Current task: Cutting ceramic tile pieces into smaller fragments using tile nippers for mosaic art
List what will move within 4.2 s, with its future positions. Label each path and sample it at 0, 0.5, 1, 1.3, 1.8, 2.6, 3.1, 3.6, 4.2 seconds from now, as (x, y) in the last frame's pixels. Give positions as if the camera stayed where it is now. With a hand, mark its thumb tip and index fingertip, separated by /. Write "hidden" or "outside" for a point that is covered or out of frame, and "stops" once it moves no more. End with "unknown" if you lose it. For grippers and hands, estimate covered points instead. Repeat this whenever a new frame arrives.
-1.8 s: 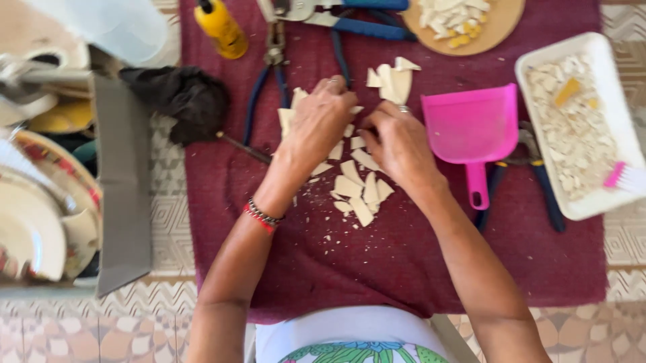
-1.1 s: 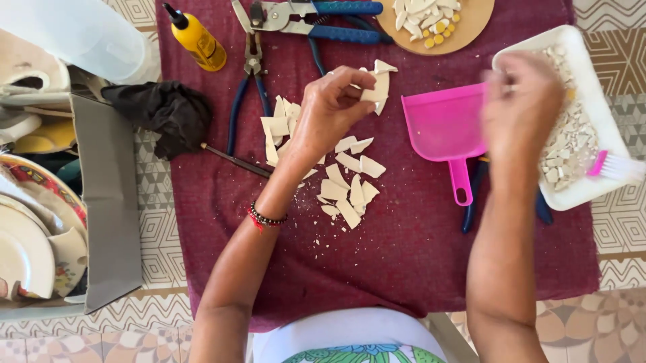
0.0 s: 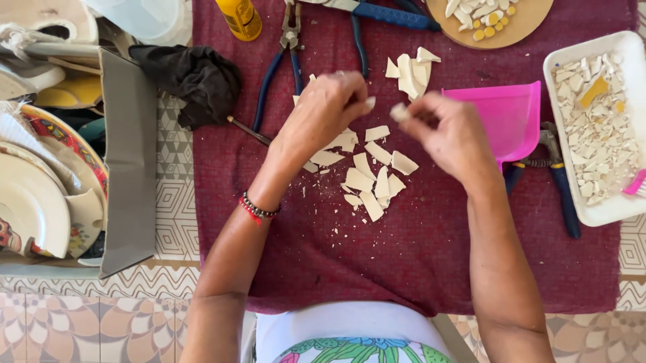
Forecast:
white ceramic shard: (358, 179) (358, 179) (358, 179) (358, 179) (358, 179) (358, 179) (350, 200) (359, 164) (357, 155)
oblong white ceramic shard: (371, 206) (371, 206) (371, 206) (371, 206) (371, 206) (371, 206) (371, 210) (373, 209) (382, 187)
curved white ceramic shard: (404, 162) (403, 161) (420, 129) (421, 63) stops
small white ceramic shard: (400, 113) (414, 45) (414, 45) (414, 45) hidden hidden hidden hidden hidden
left hand: (365, 111)/(362, 102) (378, 137)/(377, 127) (379, 151)/(380, 145) (391, 94)/(396, 87) (337, 142)/(356, 137) (380, 121)/(377, 111) (335, 194)/(347, 192) (345, 161)/(355, 152) (353, 165)/(362, 152)
right hand: (401, 133)/(405, 123) (403, 155)/(409, 145) (419, 126)/(426, 117) (430, 93)/(447, 58) (379, 195)/(386, 168) (423, 130)/(430, 109) (369, 211)/(373, 186) (369, 213)/(372, 196) (386, 185)/(381, 170)

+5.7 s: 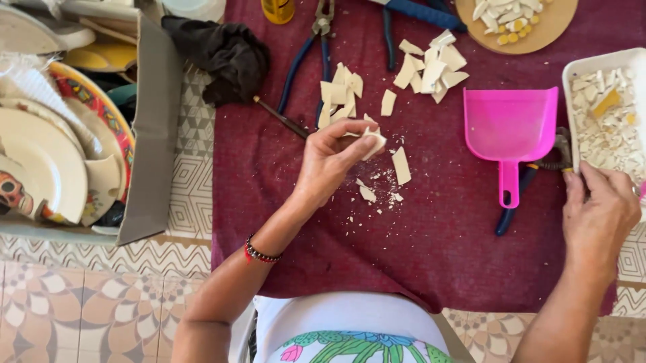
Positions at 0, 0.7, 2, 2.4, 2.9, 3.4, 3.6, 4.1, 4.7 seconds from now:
white foam tray of ceramic chips: (608, 121) (640, 139) (352, 158) stops
tile nippers with blue and yellow handles: (554, 162) (554, 162) (554, 162) (553, 170) (617, 211) (416, 179) (414, 176) stops
small pink brush with white bristles: hidden outside (441, 144) (434, 145) stops
white ceramic shard: (373, 142) hidden (317, 173) (376, 166) (307, 149) (296, 156) (304, 156) (309, 154) (316, 153)
left hand: (374, 139)/(376, 128) (592, 61)/(580, 73) (286, 171)/(289, 169) (352, 157)/(348, 132) (360, 145)/(363, 143) (358, 150)/(358, 134) (364, 153)/(364, 139) (369, 153)/(366, 135) (370, 155)/(370, 136)
right hand: (573, 172)/(582, 160) (584, 218)/(607, 186) (473, 226)/(470, 221) (498, 221)/(589, 205) (583, 231)/(602, 230) (424, 212)/(444, 181) (427, 210)/(445, 177) (432, 215)/(442, 186) (427, 219)/(440, 193)

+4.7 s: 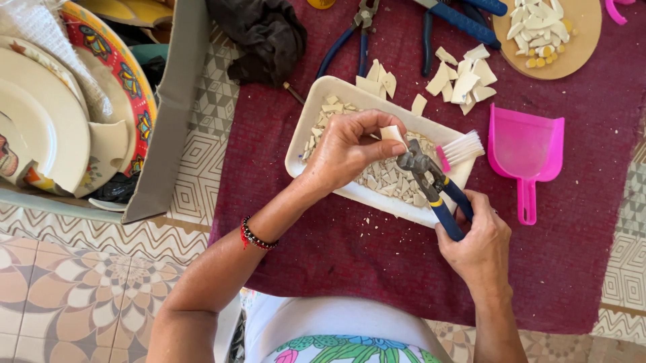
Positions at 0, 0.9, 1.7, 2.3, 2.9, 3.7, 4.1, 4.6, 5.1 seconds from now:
tile nippers with blue and yellow handles: (430, 178) (449, 175) (446, 178) (444, 178) (441, 180) (439, 181) (455, 179) (459, 176) (461, 179)
white ceramic shard: (393, 135) (400, 133) (407, 138) (408, 146) (409, 149) (408, 150) (411, 150) (398, 131) (407, 141)
left hand: (405, 151)/(406, 131) (404, 148)/(400, 105) (407, 144)/(410, 118) (410, 153)/(416, 140) (414, 157)/(422, 141) (414, 160)/(420, 141) (412, 157)/(415, 133) (400, 140)/(407, 111) (400, 142)/(407, 122)
right hand: (443, 222)/(459, 199) (458, 223)/(474, 201) (454, 224)/(478, 190) (449, 226)/(480, 180) (449, 223)/(467, 191) (448, 222)/(462, 204) (453, 221)/(472, 205) (463, 221)/(480, 202) (462, 223)/(480, 201)

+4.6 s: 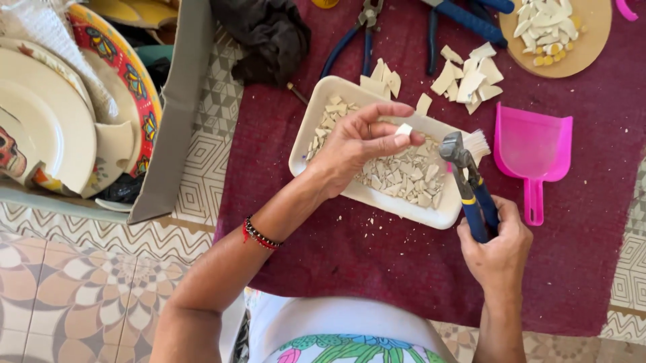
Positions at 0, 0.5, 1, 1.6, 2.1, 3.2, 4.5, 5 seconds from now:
tile nippers with blue and yellow handles: (465, 175) (468, 178) (453, 184) (461, 181) (453, 185) (449, 183) (446, 186) (466, 185)
white ceramic shard: (404, 131) (412, 141) (409, 143) (428, 142) (429, 153) (425, 153) (425, 152) (421, 147)
left hand: (406, 140)/(413, 111) (406, 142)/(412, 122) (411, 153)/(422, 138) (402, 155)/(428, 153) (418, 155)/(430, 144) (418, 155)/(428, 148) (418, 157)/(426, 148) (414, 158)/(422, 133)
right hand: (469, 221)/(486, 203) (468, 224)/(487, 201) (459, 226)/(481, 198) (464, 227)/(485, 197) (462, 233)/(488, 177) (462, 228)/(475, 191) (449, 218)/(465, 202) (462, 220)/(483, 205)

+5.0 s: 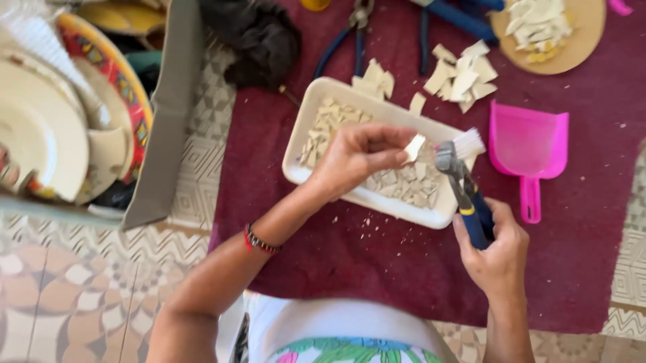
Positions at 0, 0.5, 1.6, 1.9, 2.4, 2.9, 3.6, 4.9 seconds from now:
white foam tray of ceramic chips: (378, 153) (378, 153) (378, 153) (378, 153) (389, 158) (386, 236) (379, 225) (379, 225)
tile nippers with blue and yellow handles: (461, 185) (444, 187) (452, 187) (492, 201) (484, 174) (487, 238) (496, 224) (479, 212)
small pink brush with white bristles: (464, 145) (464, 145) (464, 145) (464, 145) (464, 145) (458, 203) (466, 204) (466, 204)
white ceramic shard: (414, 147) (416, 148) (413, 137) (440, 84) (437, 76) stops
long white ceramic shard: hidden hidden hidden hidden hidden (399, 133) (400, 138) (411, 146)
left hand: (408, 159)/(415, 133) (411, 157)/(417, 138) (408, 153)/(413, 126) (426, 96)/(437, 77) (306, 114)/(305, 89) (299, 238)/(299, 216) (378, 129)/(391, 129) (412, 151)/(415, 138)
right hand: (458, 219)/(479, 204) (451, 225)/(476, 188) (460, 227)/(476, 202) (472, 225)/(490, 213) (460, 212)/(480, 205) (471, 267)/(483, 251) (476, 259)/(493, 242) (461, 254)/(475, 232)

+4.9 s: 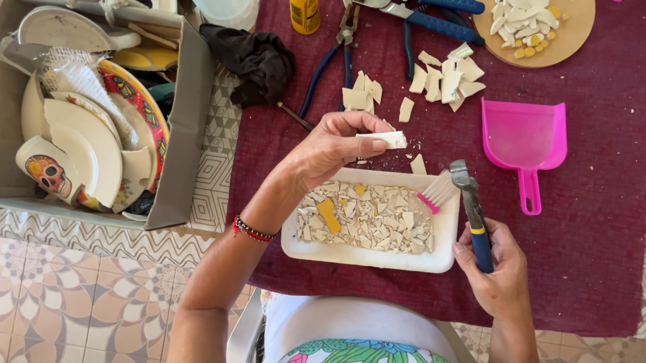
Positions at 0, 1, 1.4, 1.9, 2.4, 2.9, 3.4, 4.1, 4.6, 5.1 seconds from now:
tile nippers with blue and yellow handles: (471, 205) (445, 211) (432, 210) (425, 217) (424, 222) (421, 228) (433, 230) (471, 211) (466, 208) (457, 208)
long white ceramic shard: (382, 140) (373, 161) (373, 173) (373, 178) (368, 176) (386, 117) (445, 56) stops
pointed white ceramic shard: (368, 149) (368, 149) (368, 149) (368, 149) (368, 149) (368, 149) (368, 149) (410, 127) (413, 145) (396, 154)
left hand: (384, 146)/(387, 134) (387, 172)/(390, 159) (394, 184)/(393, 180) (393, 190)/(393, 188) (390, 195)/(393, 191) (379, 122)/(395, 114) (380, 92)/(390, 104) (406, 140)/(402, 132) (404, 157)/(403, 137) (397, 162)/(400, 136)
right hand: (456, 247)/(470, 225) (447, 249)/(465, 220) (445, 251)/(457, 218) (448, 258)/(450, 220) (446, 259)/(448, 233) (449, 269)/(447, 236) (449, 271)/(453, 235) (462, 254)/(469, 225) (458, 253)/(465, 221) (455, 254)/(467, 218)

